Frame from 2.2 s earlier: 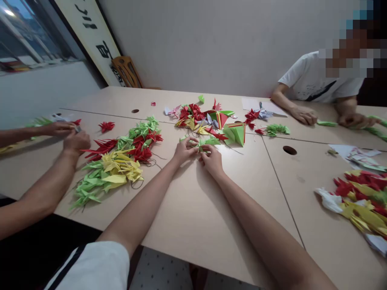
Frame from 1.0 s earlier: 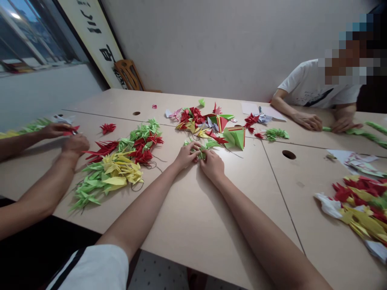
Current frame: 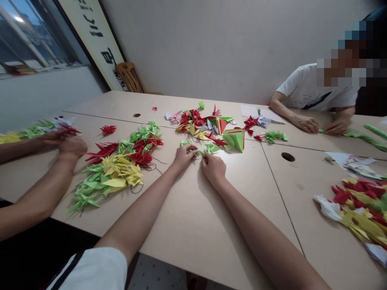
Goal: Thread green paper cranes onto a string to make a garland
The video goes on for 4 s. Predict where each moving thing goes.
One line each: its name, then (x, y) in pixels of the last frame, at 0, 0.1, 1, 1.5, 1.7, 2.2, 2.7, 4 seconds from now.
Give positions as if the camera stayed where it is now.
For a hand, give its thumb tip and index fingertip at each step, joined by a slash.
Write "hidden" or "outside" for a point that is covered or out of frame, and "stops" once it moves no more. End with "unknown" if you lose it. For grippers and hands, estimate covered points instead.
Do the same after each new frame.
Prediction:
string of green paper cranes: (208, 151) (209, 151) (209, 154) (208, 154) (210, 154) (213, 158) (211, 157) (200, 159)
right hand: (205, 160)/(203, 159) (204, 159)/(202, 157) (240, 158)/(241, 159) (231, 156)/(231, 157) (241, 156)/(244, 158) (231, 130)/(230, 131) (204, 151)/(204, 152) (201, 149)/(202, 158)

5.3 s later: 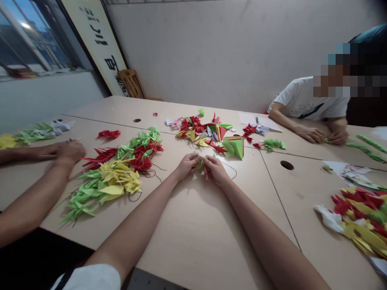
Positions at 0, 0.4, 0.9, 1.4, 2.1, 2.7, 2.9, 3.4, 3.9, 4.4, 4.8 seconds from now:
string of green paper cranes: (201, 167) (201, 165) (200, 165) (201, 168) (200, 165) (200, 166) (199, 165) (199, 161) (202, 159) stops
left hand: (204, 157)/(198, 163) (204, 155)/(200, 161) (203, 154)/(200, 161) (202, 160)/(198, 164) (202, 155)/(198, 161) (202, 157)/(196, 162) (203, 157)/(196, 162) (196, 151)/(191, 157) (197, 157)/(195, 154) stops
right hand: (202, 158)/(204, 164) (203, 157)/(204, 163) (203, 156)/(203, 163) (203, 160)/(205, 167) (203, 156)/(205, 164) (203, 157)/(204, 163) (203, 156)/(204, 164) (208, 163)/(203, 159) (205, 165)/(203, 155) stops

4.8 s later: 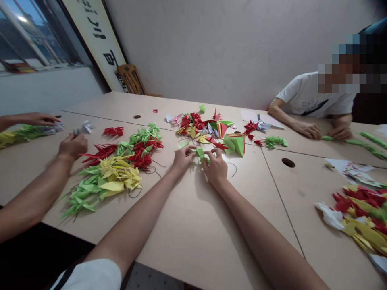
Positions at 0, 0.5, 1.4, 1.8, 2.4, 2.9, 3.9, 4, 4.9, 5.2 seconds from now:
string of green paper cranes: (203, 157) (204, 163) (198, 171) (196, 171) (198, 172) stops
green paper crane: (197, 151) (197, 152) (198, 152) (200, 154) (202, 157) (202, 158) hidden hidden hidden hidden
left hand: (196, 154)/(197, 149) (193, 154)/(198, 150) (194, 153)/(195, 148) (201, 157)/(196, 154) (204, 156)/(199, 159) (205, 156)/(198, 163) (204, 156)/(197, 163) (204, 156)/(198, 163) (204, 151)/(198, 160) (203, 151)/(199, 159)
right hand: (206, 159)/(205, 154) (201, 161)/(206, 160) (205, 164)/(203, 168) (204, 157)/(205, 161) stops

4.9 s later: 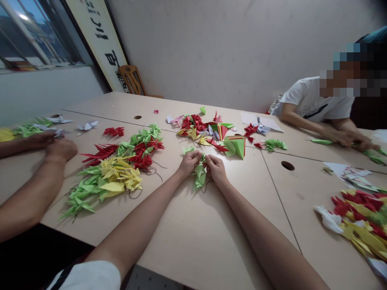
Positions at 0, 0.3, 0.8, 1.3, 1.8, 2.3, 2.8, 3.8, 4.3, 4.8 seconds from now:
left hand: (205, 153)/(198, 162) (204, 153)/(199, 161) (205, 162)/(199, 165) (206, 158)/(201, 163) (207, 160)/(201, 163) (205, 155)/(201, 162) (204, 155)/(199, 161) (203, 157)/(199, 161) (206, 160)/(199, 162) (207, 159)/(199, 164)

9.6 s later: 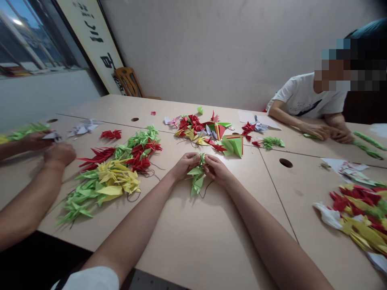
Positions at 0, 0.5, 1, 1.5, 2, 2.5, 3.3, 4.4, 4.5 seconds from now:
left hand: (202, 158)/(199, 163) (203, 155)/(199, 161) (201, 159)/(197, 164) (201, 162)/(199, 168) (201, 162)/(199, 166) (201, 166)/(195, 171) (200, 163)/(197, 167) (203, 161)/(199, 166) (203, 161)/(199, 166)
right hand: (204, 157)/(205, 164) (204, 154)/(203, 161) (203, 159)/(205, 167) (203, 162)/(207, 168) (203, 162)/(205, 167) (203, 166)/(204, 171) (203, 162)/(203, 168) stops

